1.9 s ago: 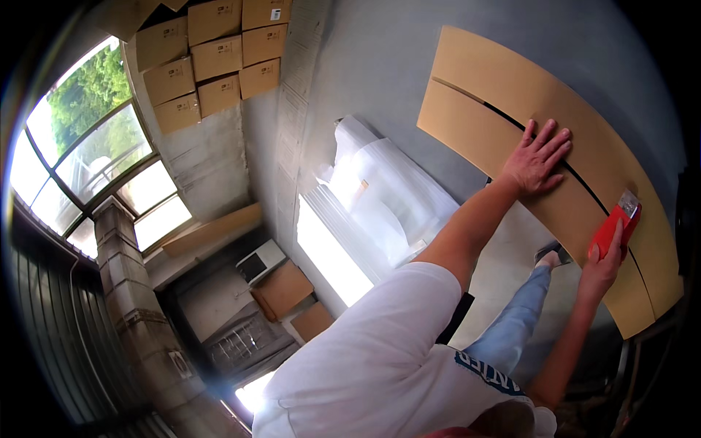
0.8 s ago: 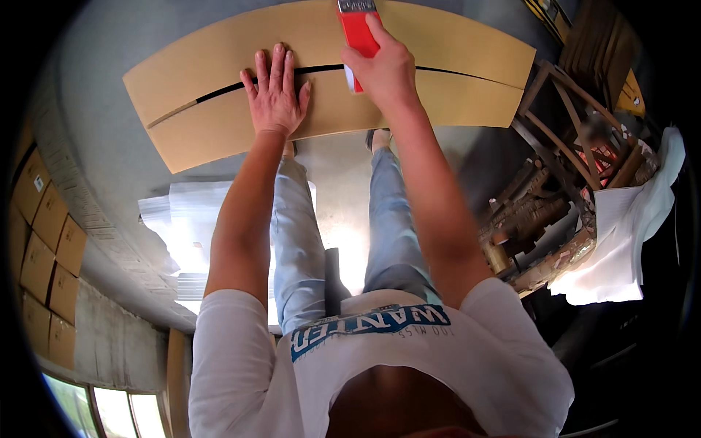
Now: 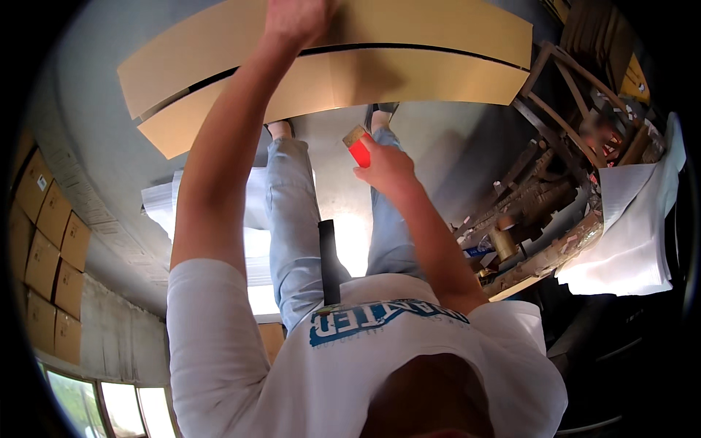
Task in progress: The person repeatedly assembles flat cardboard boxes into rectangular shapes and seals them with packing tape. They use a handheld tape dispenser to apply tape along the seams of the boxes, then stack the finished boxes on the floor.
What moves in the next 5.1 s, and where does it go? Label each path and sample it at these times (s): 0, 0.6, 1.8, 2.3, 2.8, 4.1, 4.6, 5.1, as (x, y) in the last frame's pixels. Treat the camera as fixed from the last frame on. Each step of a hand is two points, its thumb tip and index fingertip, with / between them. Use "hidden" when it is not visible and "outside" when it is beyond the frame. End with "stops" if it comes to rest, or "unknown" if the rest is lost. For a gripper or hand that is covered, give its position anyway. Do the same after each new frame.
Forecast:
red tape dispenser: (359, 148) (315, 141) (214, 84) (202, 90) (430, 53) (530, 89) (539, 70) (489, 124)
long brown cardboard box: (331, 53) (314, 51) (314, 51) (324, 56) (334, 51) (363, 35) (373, 43) (395, 51)
left hand: outside (259, 111)/(286, 113) (134, 114)/(135, 111) (152, 86)/(132, 105) (181, 68)/(138, 89) (506, 81)/(509, 65) (490, 90)/(492, 57) (495, 98)/(509, 85)
right hand: (362, 172)/(370, 139) (345, 154)/(308, 115) (246, 81)/(199, 73) (227, 98)/(213, 72) (446, 72)/(430, 39) (528, 93)/(534, 84) (545, 52)/(540, 45) (480, 139)/(482, 124)

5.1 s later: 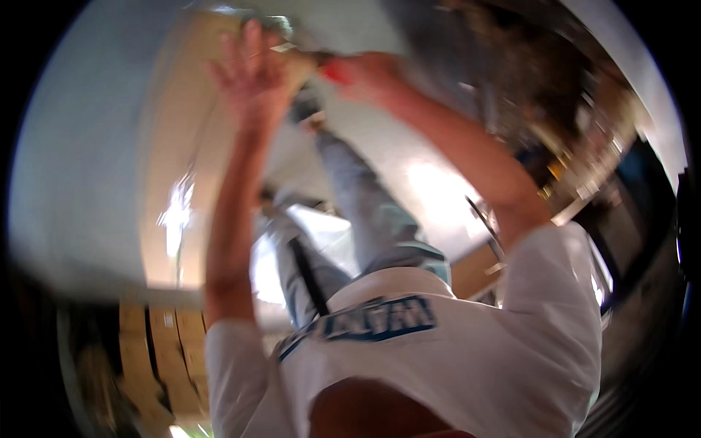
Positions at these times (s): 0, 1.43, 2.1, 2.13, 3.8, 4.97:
red tape dispenser: (334, 70) (311, 122) (196, 325) (187, 323) (133, 270) outside
long brown cardboard box: (208, 137) (195, 161) (195, 161) (195, 161) (175, 174) outside
left hand: (282, 67)/(263, 45) (251, 197)/(249, 192) (206, 321)/(203, 312) (206, 319)/(204, 311) (209, 288)/(196, 268) outside
right hand: (338, 101)/(329, 78) (324, 140)/(307, 103) (189, 320)/(188, 331) (183, 319)/(184, 328) (144, 275)/(130, 258) outside

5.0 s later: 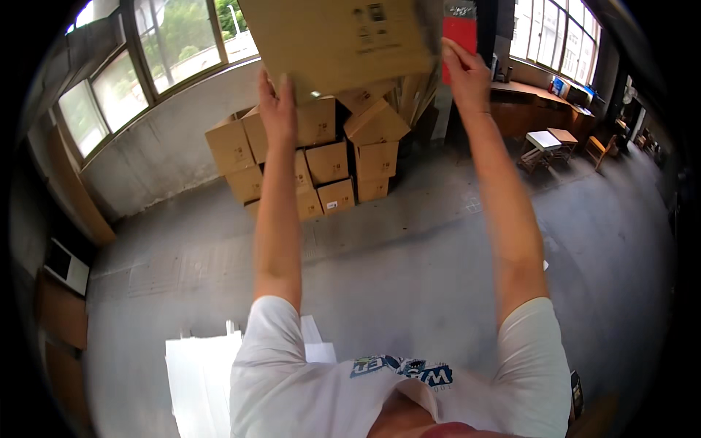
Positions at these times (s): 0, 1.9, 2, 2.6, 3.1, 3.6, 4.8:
red tape dispenser: (459, 39) outside outside hidden hidden hidden hidden
left hand: (294, 102)/(268, 91) outside outside outside outside unknown
right hand: (452, 60)/(453, 49) outside outside unknown

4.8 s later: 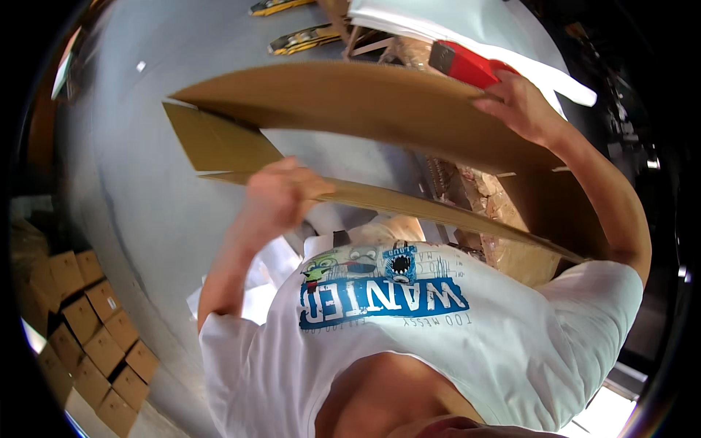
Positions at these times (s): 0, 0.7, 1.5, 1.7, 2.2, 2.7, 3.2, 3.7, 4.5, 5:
red tape dispenser: (469, 66) (313, 63) (335, 57) (419, 70) (405, 111) (404, 118) (398, 102) (318, 94) (297, 133) (303, 167)
long brown cardboard box: (378, 148) (274, 168) (280, 186) (293, 178) (302, 195) (310, 208) (307, 181) (291, 186) (297, 177) (300, 175)
left hand: (318, 199)/(327, 190) (223, 257)/(221, 249) (189, 254)/(189, 255) (194, 252)/(193, 254) (216, 236)/(199, 226) (251, 212)/(229, 208) (257, 212)/(245, 212) (258, 201)/(250, 198) (270, 189)/(262, 177) (271, 188)/(264, 176)
right hand: (482, 104)/(486, 98) (321, 84)/(325, 80) (335, 81)/(336, 67) (395, 97)/(412, 80) (389, 122)/(404, 117) (388, 137)/(395, 123) (387, 105)/(392, 98) (313, 112)/(306, 104) (303, 146)/(294, 134) (301, 177)/(306, 161)

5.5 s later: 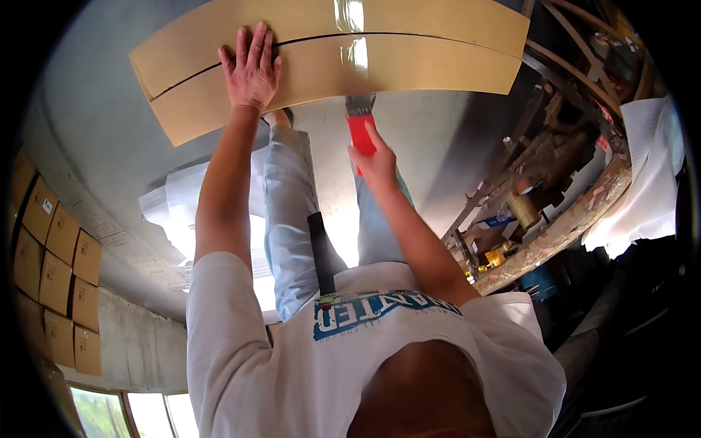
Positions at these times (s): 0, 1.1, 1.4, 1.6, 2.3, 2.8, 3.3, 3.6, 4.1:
red tape dispenser: (361, 128) (320, 106) (240, 100) (217, 78) (208, 82) (433, 40) (539, 75) (524, 67) (512, 83)
long brown cardboard box: (329, 42) (314, 44) (314, 44) (314, 44) (322, 47) (346, 42) (406, 39) (399, 39) (374, 22)
left hand: (278, 55)/(269, 33) (248, 85)/(278, 89) (138, 144)/(141, 141) (133, 115)/(141, 108) (155, 68)/(146, 84) (240, 28)/(197, 27) (383, 30)/outside (488, 64)/(499, 58) (484, 56)/(490, 45)
right hand: (351, 150)/(365, 125) (349, 130)/(316, 84) (273, 107)/(224, 89) (242, 80)/(204, 66) (234, 88)/(203, 69) (453, 53)/(432, 25) (542, 88)/(539, 69) (524, 74)/(523, 62) (511, 85)/(514, 76)

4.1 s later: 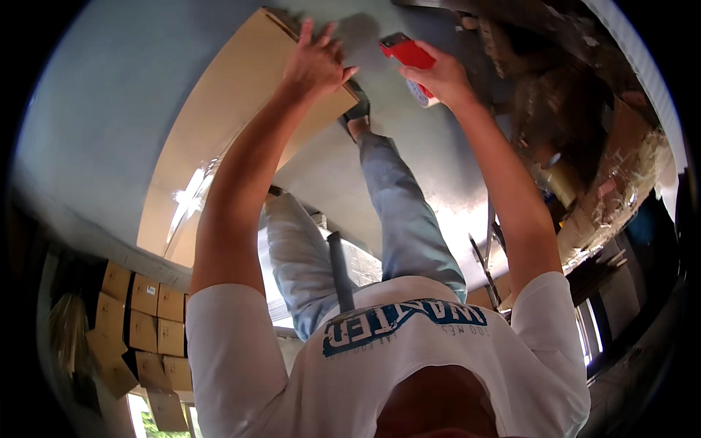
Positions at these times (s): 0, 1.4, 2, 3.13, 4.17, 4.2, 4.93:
red tape dispenser: (410, 60) (366, 96) (381, 115) (156, 297) (158, 279) (146, 271) (122, 206)
long brown cardboard box: (235, 131) (237, 132) (242, 141) (174, 231) stops
left hand: (348, 63)/(347, 41) (321, 71)/(328, 54) (246, 30)/(227, 19) (186, 297)/(182, 291) (186, 284)/(186, 279) (188, 283)/(188, 278) (197, 238)/(201, 236)
right hand: (400, 72)/(414, 44) (352, 108)/(368, 104) (381, 131)/(387, 105) (142, 300)/(153, 297) (147, 277)/(149, 281) (139, 270)/(143, 273) (124, 209)/(119, 201)

